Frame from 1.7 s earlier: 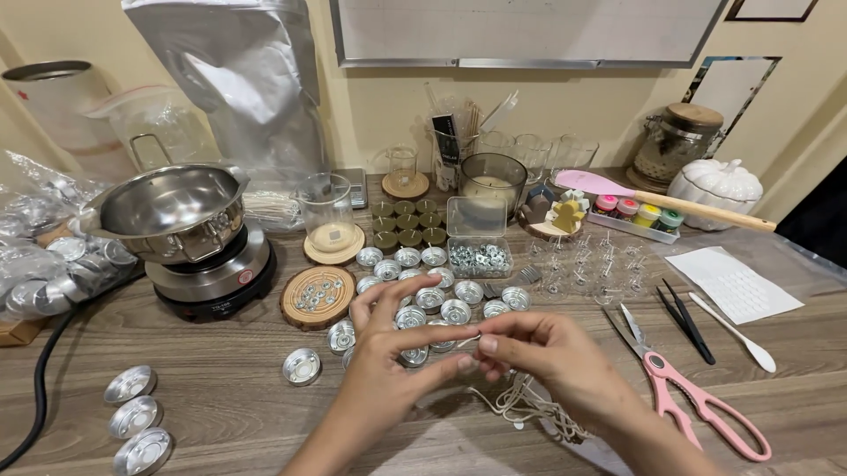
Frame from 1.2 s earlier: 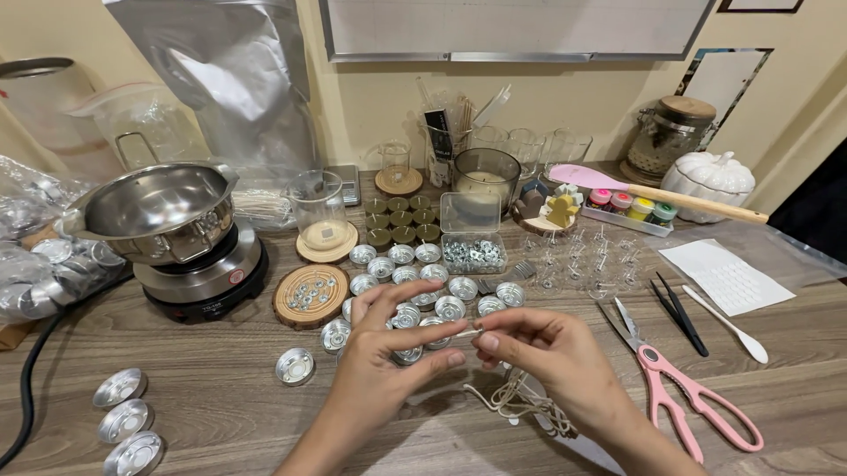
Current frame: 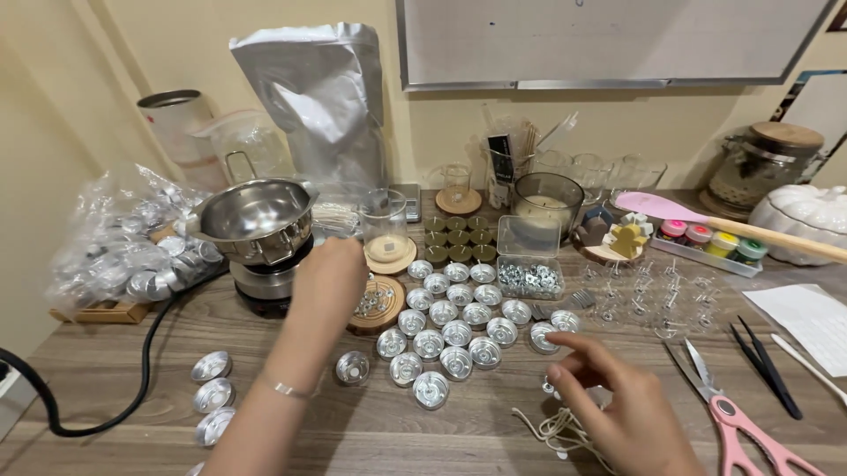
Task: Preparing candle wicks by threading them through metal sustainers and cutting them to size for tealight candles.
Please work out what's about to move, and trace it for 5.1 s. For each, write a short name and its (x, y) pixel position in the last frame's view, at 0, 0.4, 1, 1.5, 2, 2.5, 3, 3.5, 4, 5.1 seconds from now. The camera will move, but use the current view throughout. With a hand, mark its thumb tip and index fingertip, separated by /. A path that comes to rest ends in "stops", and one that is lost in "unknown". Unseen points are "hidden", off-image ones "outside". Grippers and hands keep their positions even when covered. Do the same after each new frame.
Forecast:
bundle of cream wick string: (562, 430) (562, 430) (562, 430) (562, 430) (694, 434) (612, 422) (597, 409) (637, 417) (626, 411) (591, 388)
left hand: (357, 263)/(352, 264) (353, 259)/(354, 255) (527, 365)/(531, 353) (535, 370)/(549, 373) (547, 380)/(544, 377) (511, 392)/(518, 379) (524, 376)/(522, 359) (527, 382)/(527, 368) (522, 381)/(526, 362) (507, 401)/(513, 387)
right hand: (552, 371)/(553, 332) (553, 368)/(552, 335) (718, 420)/(721, 405) (722, 470)/(728, 455) (549, 438)/(548, 418) (548, 383)/(555, 380) (540, 376)/(536, 363) (553, 376)/(544, 374) (551, 374)/(540, 378) (549, 374)/(544, 368)

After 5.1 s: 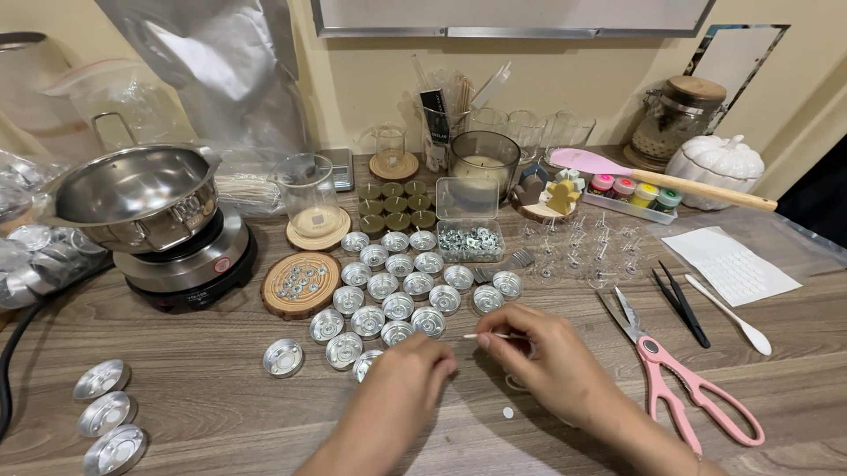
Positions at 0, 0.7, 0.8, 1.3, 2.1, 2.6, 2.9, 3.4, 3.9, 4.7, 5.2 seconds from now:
bundle of cream wick string: (519, 379) (538, 374) (540, 374) (543, 376) (509, 407) (514, 408) (517, 410) (520, 443) (522, 432) (510, 444) (539, 432)
small round metal wick sustainer: hidden (460, 332) (460, 332) (466, 337) (463, 335) (468, 341) (471, 345) (469, 352) (464, 335) (468, 343) (469, 353)
left hand: (441, 376)/(448, 361) (451, 337)/(463, 333) (451, 338)/(463, 334) (460, 349)/(462, 331) (456, 350)/(459, 332) (462, 356)/(463, 340) (464, 358)/(466, 343) (466, 366)/(465, 346) (456, 349)/(461, 333) (463, 358)/(464, 338) (466, 365)/(467, 347)
right hand: (482, 343)/(477, 337) (483, 343)/(485, 327) (483, 341)/(485, 327) (485, 342)/(488, 326) (479, 346)/(474, 327) (488, 350)/(488, 334) (488, 347)/(488, 332) (482, 350)/(476, 355) (479, 348)/(468, 341) (491, 354)/(485, 334) (478, 355)/(472, 365)

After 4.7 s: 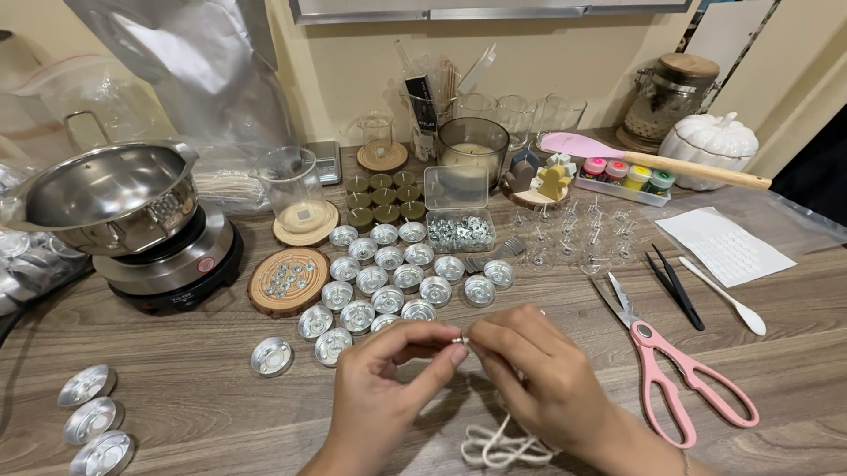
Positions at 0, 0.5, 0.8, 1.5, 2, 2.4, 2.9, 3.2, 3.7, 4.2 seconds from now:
bundle of cream wick string: (507, 443) (538, 428) (516, 439) (518, 444) (516, 443) (515, 447) (512, 438) stops
left hand: (456, 356)/(456, 335) (459, 363)/(460, 344) (447, 350)/(450, 336) (454, 362)/(454, 356) (451, 360)/(456, 346) (453, 362)/(452, 353) (451, 359)/(447, 348) (462, 361)/(465, 325) (459, 358)/(465, 343) (462, 365)/(466, 343)
right hand: (484, 351)/(477, 331) (472, 352)/(467, 362) (473, 352)/(461, 316) (468, 367)/(464, 342) (469, 357)/(459, 341) (465, 359)/(466, 340) (479, 355)/(481, 338) (483, 354)/(485, 294) (484, 362)/(480, 301) (483, 362)/(482, 299)

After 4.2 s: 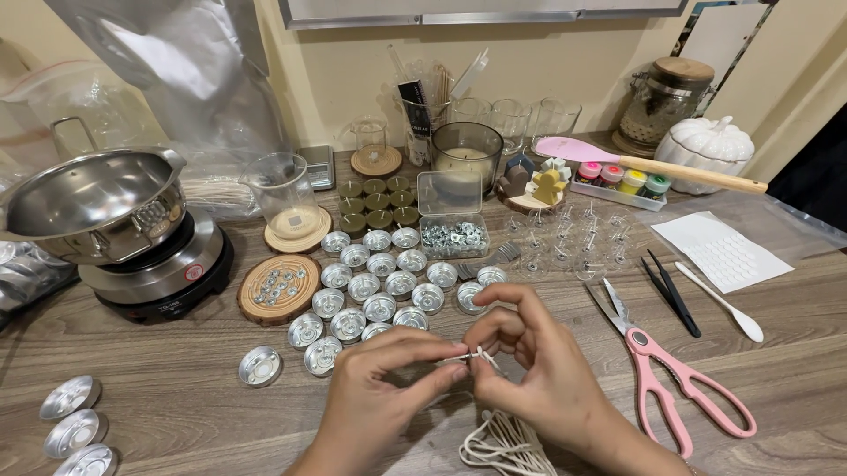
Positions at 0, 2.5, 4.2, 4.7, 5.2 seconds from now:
pink-handled scissors: (643, 346) (649, 384) hidden hidden (495, 395)
bundle of cream wick string: (507, 444) (507, 425) (495, 421) stops
small round metal wick sustainer: (468, 356) (453, 331) (472, 352) (470, 344) (471, 344)
left hand: (456, 372)/(460, 351) (444, 342)/(446, 338) (459, 363)/(461, 356) (460, 354)/(462, 348) (459, 353)/(461, 344)
right hand: (478, 370)/(476, 305) (685, 451)/(693, 414) unknown

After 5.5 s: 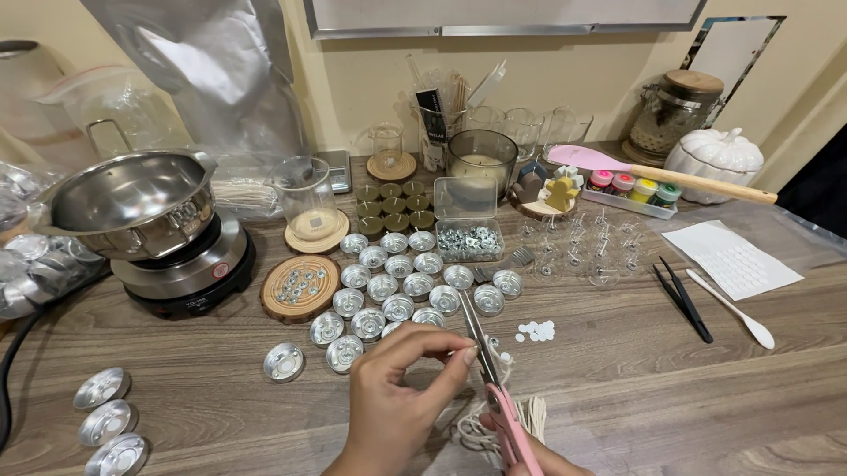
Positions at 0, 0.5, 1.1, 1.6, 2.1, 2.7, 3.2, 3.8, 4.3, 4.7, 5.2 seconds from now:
pink-handled scissors: (498, 398) (506, 379) (653, 341) (657, 350) (654, 355) (664, 363) stops
bundle of cream wick string: (502, 424) (506, 418) (506, 418) (506, 418) (512, 420) (516, 441) (533, 440) (538, 441) (561, 417) (585, 394) (584, 404)
small round metal wick sustainer: (474, 346) (443, 317) (338, 306) (271, 299) hidden hidden hidden hidden hidden hidden hidden
left hand: (465, 357)/(467, 346) (439, 337)/(442, 329) (255, 318)/(250, 312) (270, 316)/(263, 295) (454, 398)/(452, 371) (470, 387)/(466, 364) (465, 386)/(464, 367) (463, 396)/(466, 379) (448, 383)/(451, 367) (448, 377)/(447, 362) (409, 349)/(413, 337)
right hand: (512, 458)/(501, 406) (523, 415)/(498, 399) (648, 373)/(646, 338) (676, 394)/(710, 369) (672, 411)/(695, 367) (495, 389)/(487, 371) (498, 389)/(485, 398) (498, 388)/(494, 399) (538, 419)/(526, 389) (565, 398)/(568, 383) (553, 376)/(540, 368)

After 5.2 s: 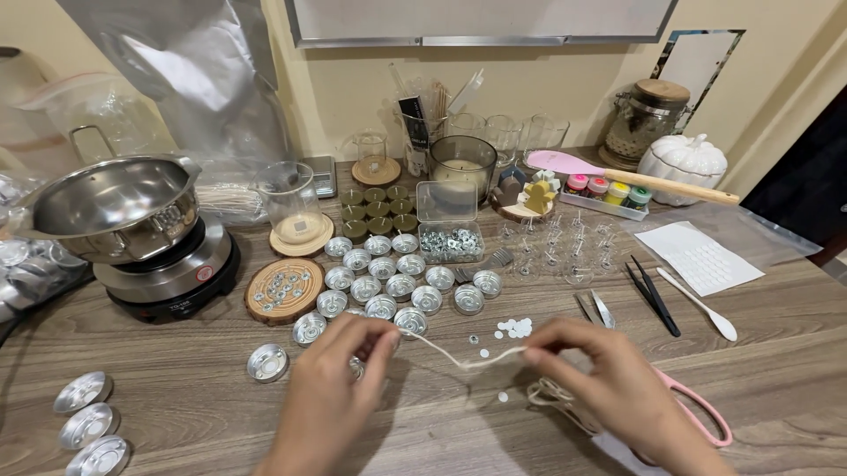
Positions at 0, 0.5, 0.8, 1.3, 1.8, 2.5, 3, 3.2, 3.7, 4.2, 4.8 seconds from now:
bundle of cream wick string: (560, 397) (582, 393) (580, 383) (585, 395) (584, 395) (576, 359) (592, 362) (593, 341) (600, 340) (601, 345) (599, 350)
small round metal wick sustainer: (474, 340) (474, 340) (474, 340) (474, 340) (480, 335) hidden hidden hidden hidden (479, 310) (480, 313)
left hand: (392, 344)/(395, 332) (431, 370)/(433, 360) (446, 387)/(445, 369) (481, 350)/(477, 341) (440, 344)/(461, 332) (440, 353)/(446, 348) (442, 350)/(447, 350) (449, 346)/(446, 346) (451, 352)/(442, 356) (468, 321)/(476, 319) (465, 317)/(480, 317)
right hand: (526, 367)/(516, 360) (581, 356)/(572, 312) (464, 376)/(468, 374) (518, 331)/(520, 331) (533, 325)/(533, 326) (505, 382)/(483, 348) (527, 405)/(503, 367) (534, 360)/(519, 324) (518, 324)/(516, 318) (491, 317)/(488, 317) (491, 321)/(494, 305)

